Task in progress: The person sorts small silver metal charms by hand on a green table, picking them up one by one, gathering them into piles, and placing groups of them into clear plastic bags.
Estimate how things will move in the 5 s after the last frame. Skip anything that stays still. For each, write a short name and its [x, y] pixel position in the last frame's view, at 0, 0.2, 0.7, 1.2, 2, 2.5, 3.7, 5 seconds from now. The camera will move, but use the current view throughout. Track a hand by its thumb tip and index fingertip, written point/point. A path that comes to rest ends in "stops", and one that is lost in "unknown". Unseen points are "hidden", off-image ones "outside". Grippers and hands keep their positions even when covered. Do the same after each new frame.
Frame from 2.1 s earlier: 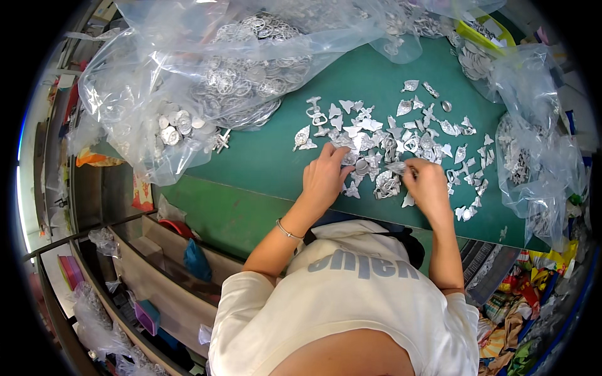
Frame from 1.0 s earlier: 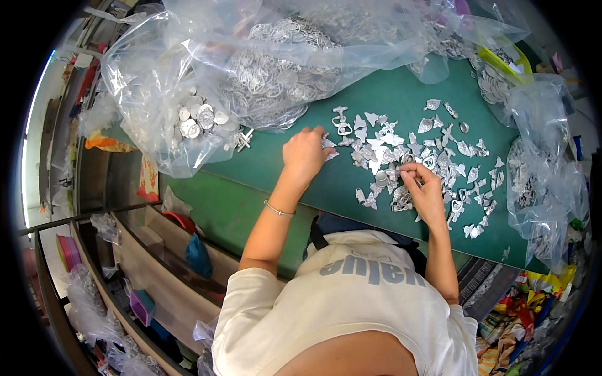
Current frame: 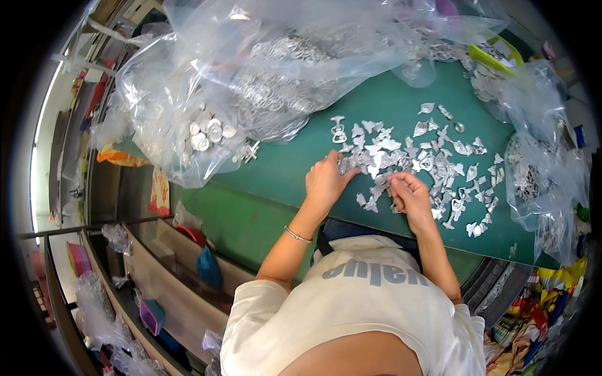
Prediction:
handful of silver leaf charms: [342, 164] [341, 162] [379, 186] [437, 185] [493, 215] [526, 244] hidden hidden
left hand: [357, 170]/[338, 161] [346, 167]/[335, 159] [371, 163]/[379, 175] [430, 183]/[434, 164] [488, 208]/[491, 199] [465, 209]/[471, 204] [383, 188]/[390, 178] [413, 195]/[419, 187]
right hand: [393, 180]/[387, 181] [393, 185]/[387, 187] [401, 183]/[394, 177] [428, 196]/[450, 173] [494, 223]/[490, 209] [533, 251]/[526, 235] [570, 233]/[573, 237] [428, 187]/[419, 180]

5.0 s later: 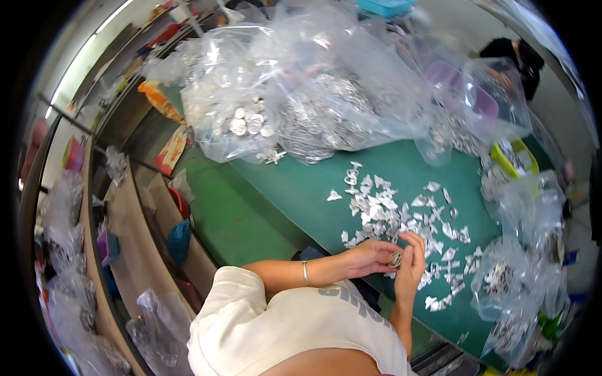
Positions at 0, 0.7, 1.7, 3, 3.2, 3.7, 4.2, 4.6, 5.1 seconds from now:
clear bag of silver discs: [497, 180] [497, 180] [522, 183] [550, 201] stops
bunch of round silver charms: hidden hidden hidden hidden hidden [471, 192] [471, 192] [479, 191] [487, 184]
left hand: [392, 249]/[400, 246] [347, 67]/[358, 64] [435, 163]/[436, 147] [438, 160]/[437, 143] [441, 161]/[441, 143] [437, 160]/[432, 141] stops
right hand: [407, 245]/[402, 237] [402, 263]/[400, 256] [547, 190]/[542, 191] [467, 143]/[474, 129] [466, 149]/[470, 139] [512, 166]/[502, 175] [522, 165]/[516, 165] [483, 168]/[489, 166] [473, 127]/[474, 120]

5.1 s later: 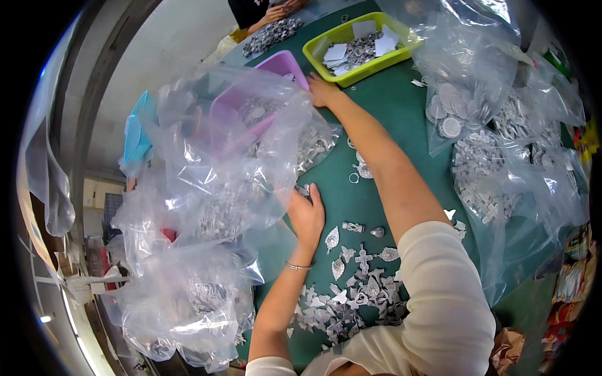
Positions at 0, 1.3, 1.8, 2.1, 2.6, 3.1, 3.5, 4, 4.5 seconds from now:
clear bag of slim silver charms: [292, 143] [292, 143] [292, 143] [292, 143] [283, 143] [284, 114] [338, 92] [336, 100] [333, 96]
left hand: [313, 186]/[291, 180] [317, 182]/[291, 176] [316, 180]/[291, 171] [317, 176]/[290, 169] [318, 178]/[288, 175] [322, 175]/[289, 173] [284, 137]/[265, 133] [304, 164]/[294, 148] [295, 133]/[285, 125]
right hand: [306, 96]/[299, 87] [437, 89]/[443, 83] [402, 106]/[410, 98] [370, 111]/[374, 98] [300, 155]/[316, 94] [285, 30]/[289, 32] [372, 21]/[370, 24] [355, 61]/[366, 49] [349, 41]/[346, 44]

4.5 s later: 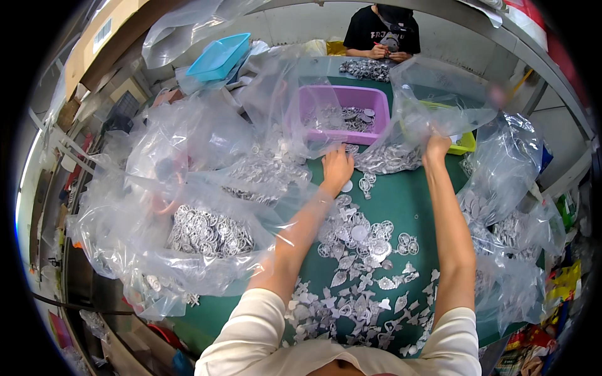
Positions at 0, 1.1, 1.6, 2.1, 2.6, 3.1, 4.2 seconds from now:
clear bag of silver discs: [494, 183] [494, 183] [494, 183] [494, 183] [494, 183] [490, 188] [482, 187]
bunch of round silver charms: [362, 235] [362, 235] [355, 247] [350, 279] [353, 273] stops
left hand: [350, 158]/[345, 147] [356, 184]/[353, 173] [349, 245]/[348, 216] [328, 284]/[330, 257] [327, 283]/[327, 260] stops
right hand: [433, 121]/[429, 121] [386, 139]/[379, 150] [358, 224]/[355, 214] [393, 244]/[402, 229] [446, 198]/[449, 188] [497, 178]/[529, 187] [416, 146]/[458, 139]

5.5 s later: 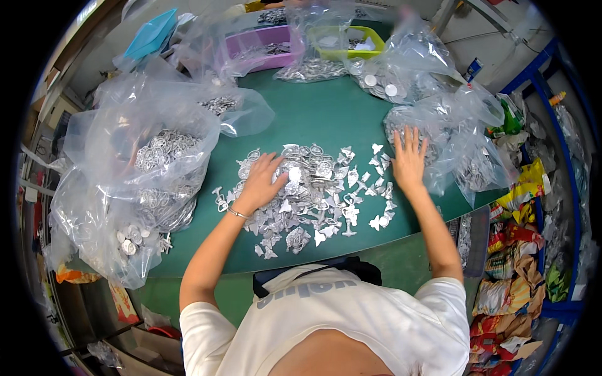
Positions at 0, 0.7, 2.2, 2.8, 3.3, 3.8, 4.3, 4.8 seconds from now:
clear bag of small angel charms: [419, 136] [427, 105] [400, 126] [399, 120] [403, 125] [409, 121] [400, 126] [400, 126]
left hand: [286, 176]/[280, 158] [284, 172]/[279, 159] [380, 125]/[387, 110] [386, 158]/[399, 147] [375, 119]/[361, 114] [374, 117]/[381, 106] [360, 161]/[367, 151] [297, 191]/[299, 171]
right hand: [397, 155]/[398, 132] [409, 99]/[407, 96] [409, 117]/[408, 115] [483, 151]/[486, 145] [411, 156]/[420, 159] [438, 156]/[445, 150] [387, 201]/[388, 184] [371, 170]/[374, 154]

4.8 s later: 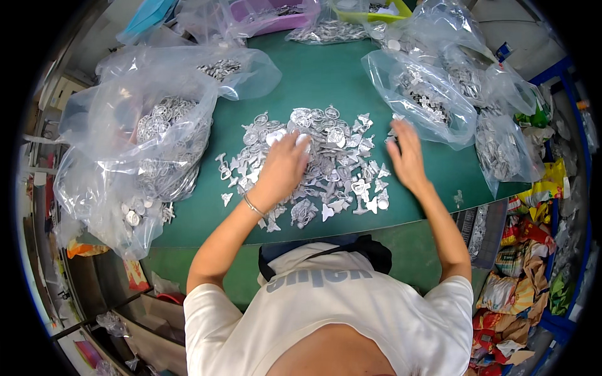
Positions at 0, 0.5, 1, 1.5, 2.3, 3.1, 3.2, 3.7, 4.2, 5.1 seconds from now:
large clear bag of ring charms: [166, 139] [166, 139] [164, 138] [170, 137] [157, 146] [159, 151] [161, 149] [178, 151] [166, 147] [166, 147]
pile of mixed silver charms: [310, 164] [306, 165] [297, 172] [289, 172] [289, 172] [296, 173] [291, 172] [290, 171] [291, 166] [291, 164]
left hand: [306, 160]/[309, 138] [263, 159]/[248, 141] [209, 128]/[206, 110] [177, 109]/[154, 99] [99, 115]/[102, 112] [97, 114]/[100, 120] [99, 107]/[102, 114] [147, 98]/[139, 86] [263, 198]/[261, 178] [304, 188]/[309, 172]
right hand: [389, 142]/[394, 125] [346, 137]/[347, 118] [276, 127]/[270, 115] [216, 134]/[210, 116] [212, 143]/[197, 129] [237, 183]/[225, 179] [235, 167]/[227, 164] [261, 145]/[249, 131] [324, 180]/[318, 161] [345, 173]/[343, 164]

